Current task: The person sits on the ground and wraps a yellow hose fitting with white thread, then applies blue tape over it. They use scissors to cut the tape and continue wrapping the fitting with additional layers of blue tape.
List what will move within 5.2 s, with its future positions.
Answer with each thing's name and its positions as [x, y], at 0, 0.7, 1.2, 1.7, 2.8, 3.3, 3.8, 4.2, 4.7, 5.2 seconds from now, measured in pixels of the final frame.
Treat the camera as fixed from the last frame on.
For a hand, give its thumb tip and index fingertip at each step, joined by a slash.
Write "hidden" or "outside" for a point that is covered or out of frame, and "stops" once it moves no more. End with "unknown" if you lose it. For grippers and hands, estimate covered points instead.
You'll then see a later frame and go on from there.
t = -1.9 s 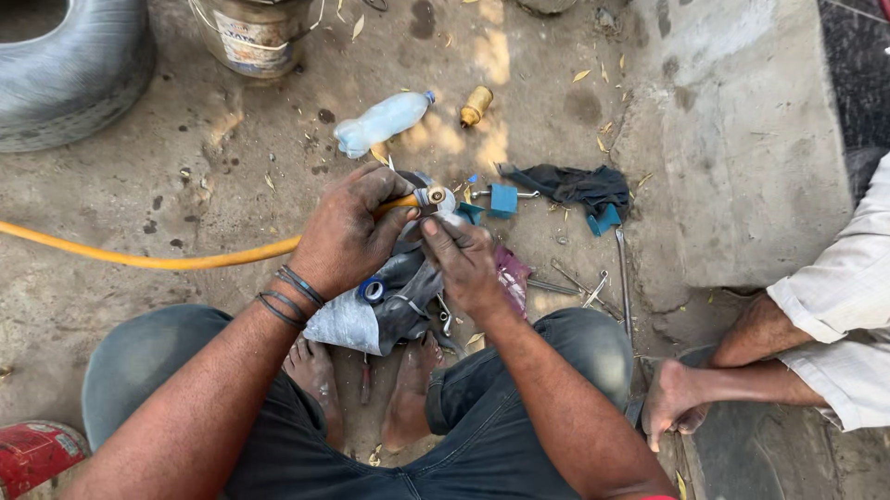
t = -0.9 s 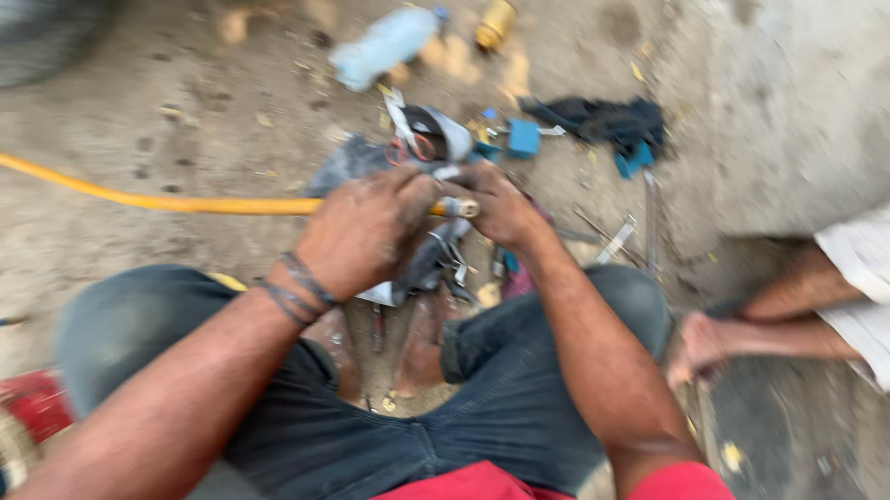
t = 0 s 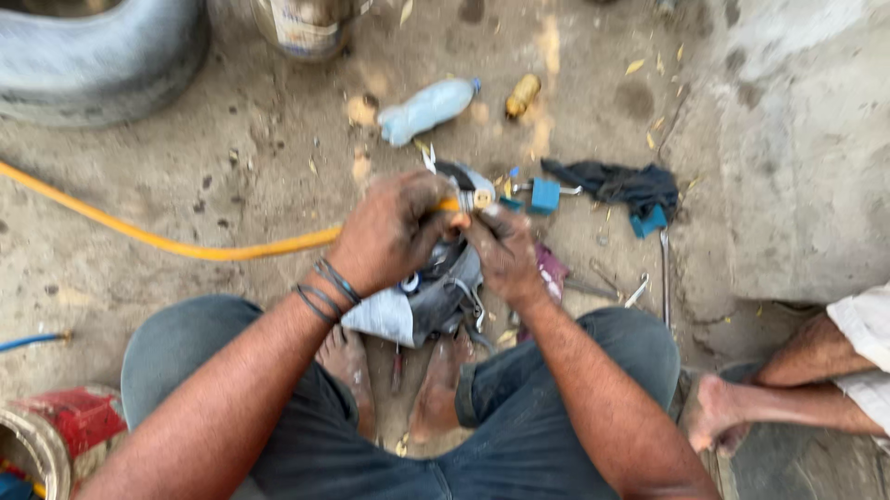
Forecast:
yellow hose with brass fitting: [243, 253] [206, 237] [257, 210] [259, 203] [222, 196] [312, 177] [224, 194] [224, 178] [230, 196] [272, 175]
thin grey wrapping strip: [466, 203] [437, 173] [467, 189] [465, 233] [441, 126] [495, 231] [454, 173] [453, 151] [453, 131] [480, 212]
left hand: [452, 220]/[444, 205] [418, 189]/[414, 174] [444, 201]/[448, 177] [439, 243]/[452, 202] [416, 142]/[409, 129] [464, 233]/[463, 211] [437, 182]/[431, 159] [428, 162]/[425, 133] [427, 153]/[420, 140] [454, 211]/[467, 174]
right hand: [458, 221]/[450, 221] [436, 210]/[427, 215] [485, 200]/[475, 185] [441, 221]/[434, 209] [437, 179]/[435, 196] [473, 187]/[474, 186] [451, 192]/[442, 170] [440, 176]/[432, 179] [454, 172]/[459, 182] [466, 213]/[460, 210]

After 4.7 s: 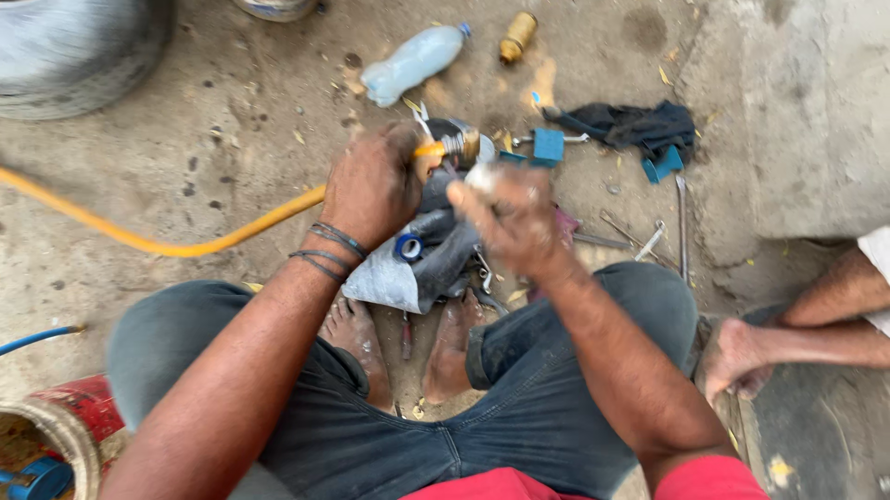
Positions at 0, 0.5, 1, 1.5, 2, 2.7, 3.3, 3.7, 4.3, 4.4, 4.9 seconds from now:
yellow hose with brass fitting: [243, 233] [280, 217] [236, 229] [251, 226] [301, 216] [249, 239] [250, 234] [250, 239] [295, 218] [285, 210] [253, 244]
thin grey wrapping strip: [453, 146] [487, 209] [458, 164] [448, 141] [495, 191] [460, 190] [456, 163] [454, 156] [507, 237] [504, 234] [479, 225]
left hand: [429, 164]/[421, 152] [461, 227]/[471, 192] [437, 181]/[432, 155] [428, 162]/[416, 149] [463, 214]/[463, 201] [436, 206]/[433, 184] [436, 177]/[432, 161] [428, 177]/[423, 158] [477, 242]/[473, 222] [474, 246]/[472, 224] [447, 241]/[456, 209]
right hand: [458, 189]/[464, 195] [473, 213]/[467, 209] [444, 192]/[439, 175] [439, 186]/[435, 198] [499, 176]/[491, 170] [447, 203]/[442, 190] [444, 187]/[437, 187] [443, 184]/[431, 180] [493, 184]/[485, 180] [480, 217]/[468, 211] [447, 206]/[442, 214]

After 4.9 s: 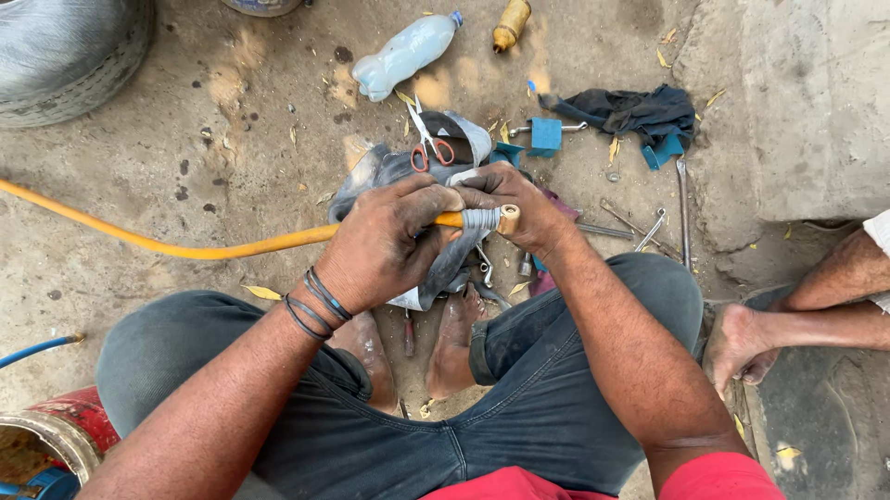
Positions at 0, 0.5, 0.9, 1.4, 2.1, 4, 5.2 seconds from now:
yellow hose with brass fitting: [257, 247] [225, 244] [238, 237] [232, 237] [223, 236] [228, 209] hidden
thin grey wrapping strip: [480, 219] [458, 162] [456, 154] [595, 79] [446, 128] [417, 81] hidden
left hand: [450, 237]/[457, 205] [431, 186]/[424, 152] [418, 173]/[411, 145] unknown
right hand: [448, 202]/[443, 210] [441, 193]/[446, 168] [456, 178]/[444, 186] [657, 104]/[671, 102] [439, 161]/[428, 165] [387, 264]/[383, 240] [388, 245]/[387, 231]

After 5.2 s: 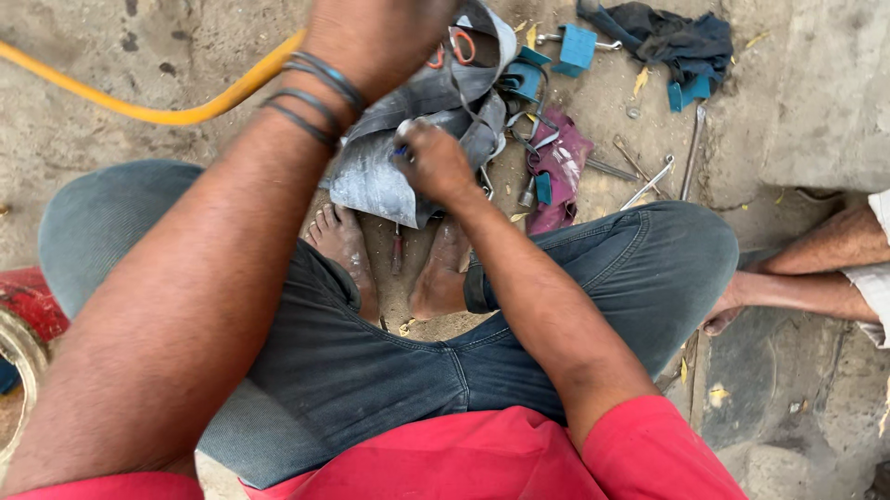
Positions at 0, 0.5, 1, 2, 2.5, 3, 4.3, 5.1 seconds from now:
yellow hose with brass fitting: hidden [226, 70] [224, 78] [216, 83] [205, 100] [203, 109] [265, 70] [276, 86]
roll of blue tape: [403, 142] hidden hidden [408, 153] [410, 158] [472, 64] hidden [474, 92]
thin grey wrapping strip: hidden outside outside outside outside outside [543, 36] [539, 26]
right hand: [398, 153]/[398, 136] [408, 151]/[404, 130] [407, 160]/[405, 144] [406, 153]/[410, 138] [411, 159]/[409, 137] [472, 92]/[503, 65] [475, 98]/[464, 96] [491, 82]/[483, 87]

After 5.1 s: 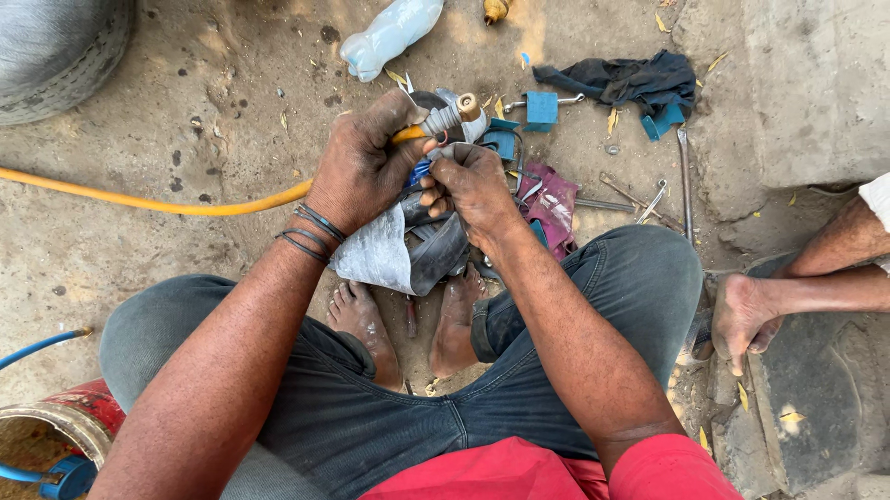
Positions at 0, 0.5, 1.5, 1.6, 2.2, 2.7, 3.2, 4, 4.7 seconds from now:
yellow hose with brass fitting: [248, 207] [239, 206] [239, 210] [240, 209] [252, 195] [232, 209] [219, 213] [255, 199] [226, 203]
roll of blue tape: [421, 172] [491, 126] [420, 122] [420, 123] [387, 188] [387, 188] [387, 188] hidden hidden
thin grey wrapping strip: [441, 121] [425, 107] [435, 149] [436, 150] [432, 138] [423, 127] [410, 102] [437, 153] [437, 182]
left hand: [430, 140]/[411, 122] [415, 132]/[395, 114] [430, 166]/[421, 150] [430, 166]/[419, 151] [414, 156]/[402, 135] [408, 147]/[400, 128] [385, 126]/[379, 112] [405, 171]/[401, 149] [415, 193]/[408, 160]
right hand: [433, 162]/[429, 166] [499, 126]/[499, 131] [449, 153]/[455, 143] [452, 152]/[457, 144] [495, 121]/[490, 118] [412, 159]/[408, 142] [420, 146]/[414, 174] [427, 176]/[426, 187] [421, 133]/[407, 128]

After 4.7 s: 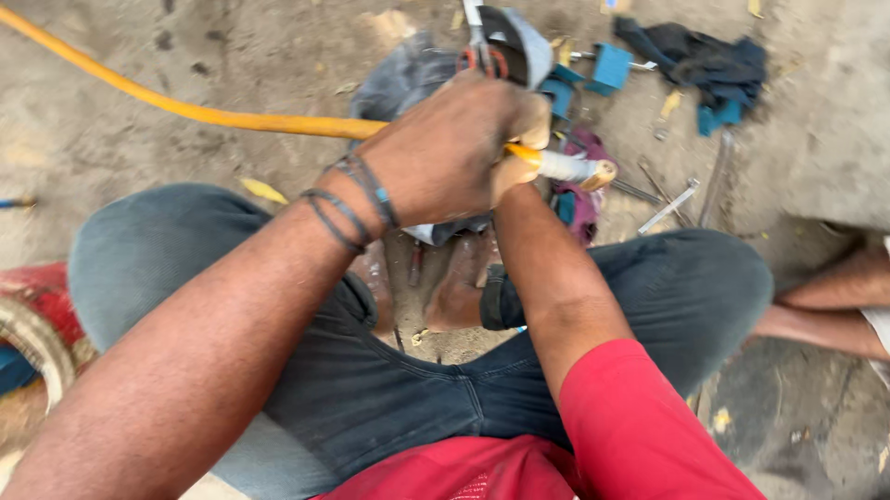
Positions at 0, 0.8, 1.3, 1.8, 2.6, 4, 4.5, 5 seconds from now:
yellow hose with brass fitting: [285, 124] [271, 127] [285, 126] [301, 128] [300, 128] [278, 132] [327, 102] [372, 93]
roll of blue tape: hidden [625, 76] [591, 85] [583, 82] [560, 55] [565, 102] [656, 17] [639, 22]
thin grey wrapping strip: [563, 167] hidden hidden [566, 115] [595, 95] hidden hidden [641, 102]
left hand: [528, 171]/[534, 128] [536, 112]/[537, 92] [530, 121]/[539, 94] [541, 133]/[528, 104] [553, 122]/[535, 92] [523, 72]/[512, 53] [577, 145]/[568, 102] [589, 129]/[593, 70]
right hand: [512, 80]/[497, 68] [622, 60]/[617, 21] [589, 61]/[599, 23] [580, 61]/[592, 13] [569, 76]/[583, 51] [520, 161]/[543, 100] [591, 80]/outside [695, 46]/[609, 39]

